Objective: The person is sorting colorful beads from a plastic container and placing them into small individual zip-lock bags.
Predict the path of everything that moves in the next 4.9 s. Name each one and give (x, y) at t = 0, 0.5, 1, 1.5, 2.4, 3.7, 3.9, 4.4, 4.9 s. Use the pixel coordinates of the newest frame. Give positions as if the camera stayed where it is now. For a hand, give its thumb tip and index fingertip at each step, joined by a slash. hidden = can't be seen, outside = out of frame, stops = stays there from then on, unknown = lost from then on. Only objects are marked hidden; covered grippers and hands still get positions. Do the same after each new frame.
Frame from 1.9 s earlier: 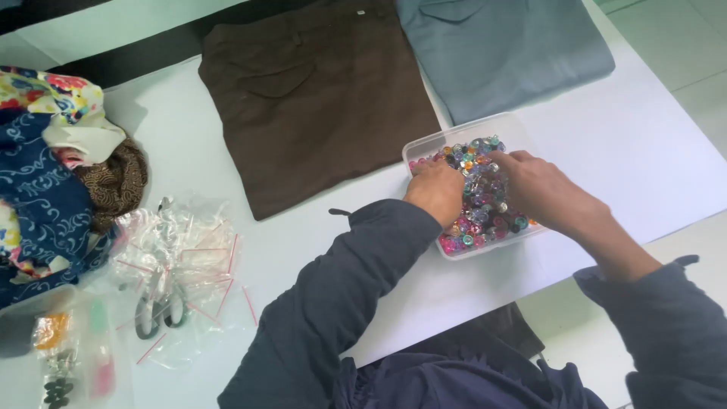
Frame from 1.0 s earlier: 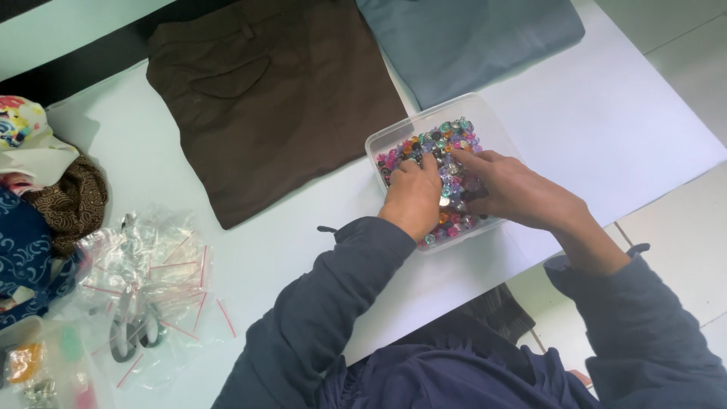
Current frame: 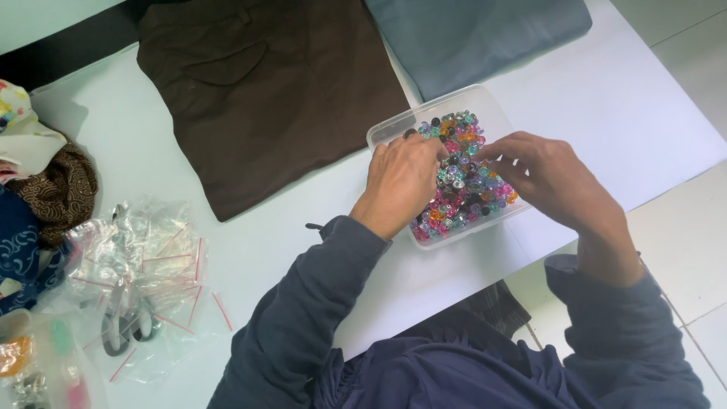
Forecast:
silver metal button: hidden hidden hidden hidden (419, 211) (311, 251) stops
left hand: (429, 160)/(442, 158) (418, 195)/(423, 193) (415, 200)/(420, 197) (414, 203)/(415, 204) (404, 216)/(404, 211) (312, 239)/(311, 226) (356, 209)/(358, 200) (421, 175)/(421, 174) (412, 184)/(413, 181)
right hand: (494, 168)/(477, 163) (446, 202)/(443, 190) (447, 202)/(448, 191) (439, 217)/(434, 204) (435, 211)/(431, 212) (338, 253)/(327, 248) (386, 227)/(378, 221) (445, 175)/(442, 165) (428, 182)/(432, 176)

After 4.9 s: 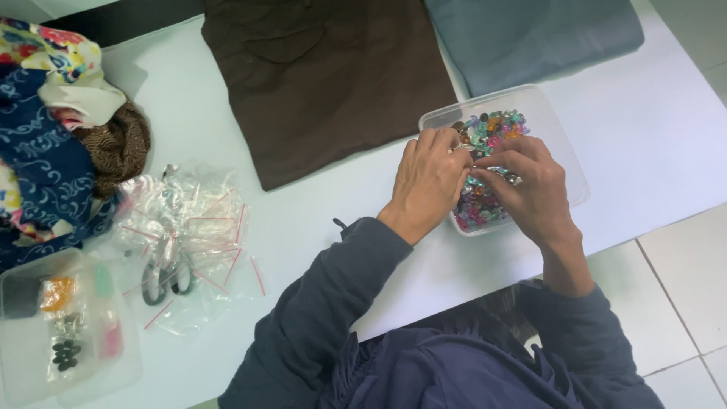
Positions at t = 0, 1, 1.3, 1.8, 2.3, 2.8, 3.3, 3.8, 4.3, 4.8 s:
silver metal button: (469, 168) (364, 223) (366, 223) (366, 223) hidden hidden hidden hidden hidden hidden
silver metal button: hidden hidden hidden hidden hidden (476, 194) (382, 220) (362, 224) hidden hidden
left hand: (461, 170)/(462, 167) (355, 229)/(353, 223) (357, 225)/(351, 214) (479, 211)/(470, 211) (469, 181)/(468, 182) (468, 193)/(467, 190) (375, 219)/(379, 211) (351, 230)/(356, 215) (379, 217)/(386, 204) (468, 197)/(478, 207)
right hand: (477, 170)/(482, 164) (373, 224)/(372, 220) (377, 237)/(373, 228) (499, 207)/(499, 200) (508, 183)/(509, 178) (479, 199)/(480, 188) (395, 226)/(389, 218) (375, 231)/(375, 227) (409, 241)/(407, 233) (524, 183)/(519, 179)

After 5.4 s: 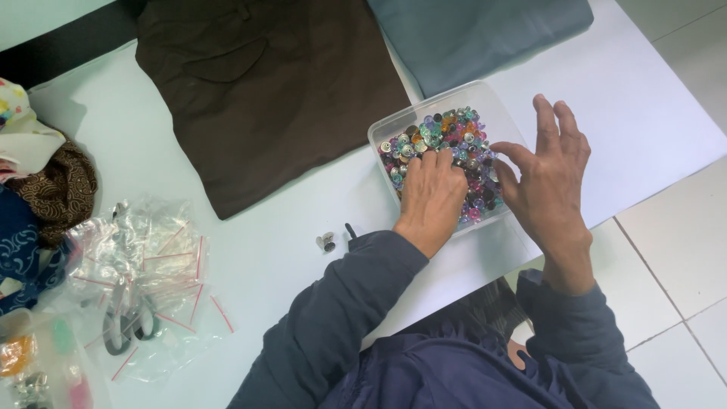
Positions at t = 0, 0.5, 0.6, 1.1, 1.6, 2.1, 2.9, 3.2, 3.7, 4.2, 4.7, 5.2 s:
silver metal button: hidden hidden hidden hidden (404, 195) (321, 239) (315, 232) hidden hidden hidden hidden hidden
left hand: (444, 187)/(450, 190) (459, 192)/(457, 199) (475, 183)/(471, 184) (468, 177)/(474, 172) (383, 207)/(395, 197) (301, 249)/(310, 239) (444, 193)/(448, 196) (461, 185)/(441, 134) (454, 187)/(450, 138) (414, 158)/(426, 132) (421, 159)/(439, 134) (431, 179)/(454, 150)
right hand: (498, 160)/(494, 152) (513, 167)/(508, 163) (502, 176)/(499, 169) (499, 174)/(490, 172) (411, 194)/(413, 192) (329, 228)/(330, 228) (487, 189)/(483, 184) (503, 168)/(495, 160) (483, 155)/(455, 142) (503, 155)/(473, 135) (471, 172)/(462, 161) (464, 179)/(464, 171)

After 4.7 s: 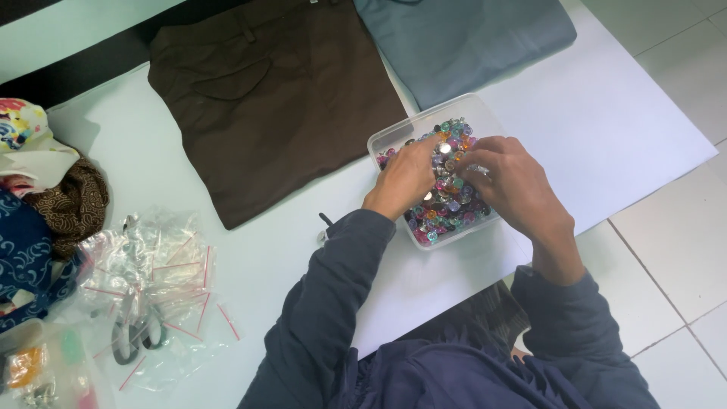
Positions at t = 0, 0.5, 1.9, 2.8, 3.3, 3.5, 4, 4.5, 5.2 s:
silver metal button: hidden (454, 175) (324, 246) hidden hidden hidden hidden hidden hidden
silver metal button: hidden hidden hidden hidden hidden hidden (435, 172) (331, 241) (334, 243)
left hand: (420, 165)/(437, 141) (430, 182)/(451, 154) (325, 261)/(322, 233) (439, 179)/(430, 174) (427, 169)/(426, 174) (430, 185)/(430, 177) (429, 181)/(428, 173) (324, 254)/(322, 230) (330, 266)/(321, 240)
right hand: (468, 176)/(460, 166) (462, 182)/(461, 175) (340, 244)/(337, 239) (458, 169)/(449, 168) (453, 169)/(446, 168) (451, 170)/(446, 168) (439, 177)/(436, 171) (342, 239)/(337, 235) (343, 237)/(342, 235)

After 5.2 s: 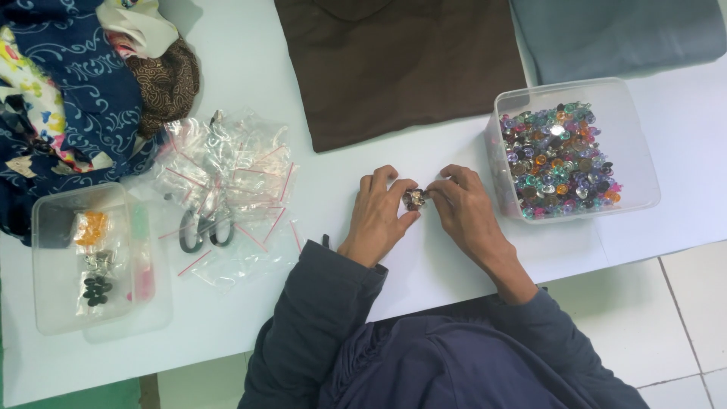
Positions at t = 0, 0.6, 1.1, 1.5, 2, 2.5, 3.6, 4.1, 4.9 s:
silver metal button: hidden hidden hidden hidden hidden hidden (473, 186) (416, 192) hidden
left hand: (414, 216)/(412, 189) (426, 204)/(428, 176) (544, 162)/(554, 153) (560, 174)/(552, 163) (549, 163)/(550, 158) (545, 168)/(547, 165) (431, 181)/(465, 182) (398, 195)/(416, 185) (526, 128)/(530, 128)
right hand: (435, 192)/(432, 190) (445, 199)/(438, 188) (583, 150)/(578, 145) (576, 165)/(573, 162) (571, 171)/(570, 160) (568, 175)/(566, 166) (481, 186)/(480, 181) (432, 192)/(433, 192) (552, 132)/(551, 128)

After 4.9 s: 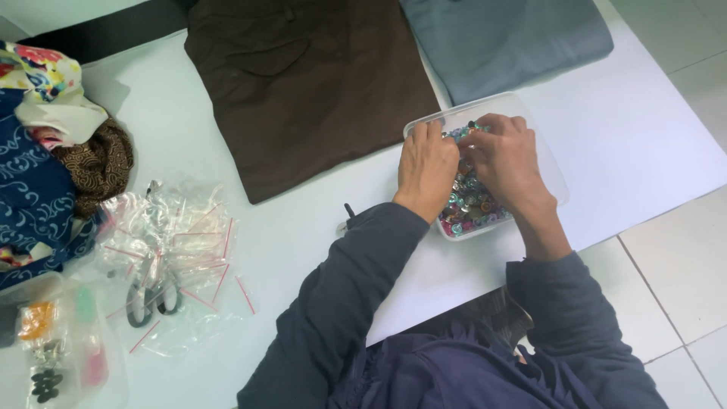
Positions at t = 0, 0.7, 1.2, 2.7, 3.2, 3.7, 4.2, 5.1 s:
small clear zip-lock bag: (228, 301) (228, 301) (228, 301) (228, 301) (234, 312) (280, 282) (311, 264) (319, 268)
silver metal button: hidden (460, 146) (411, 172) hidden hidden hidden hidden hidden
left hand: (441, 153)/(445, 152) (448, 155)/(443, 156) (406, 176)/(400, 183) (209, 358)/(209, 346) (229, 356)/(214, 332) (264, 306)/(260, 303) (311, 279)/(303, 293) (328, 278)/(317, 289)
right hand: (468, 151)/(465, 148) (460, 151)/(462, 154) (412, 178)/(407, 169) (249, 315)/(238, 312) (255, 325)/(255, 321) (291, 283)/(276, 277) (319, 285)/(317, 273) (328, 276)/(337, 273)

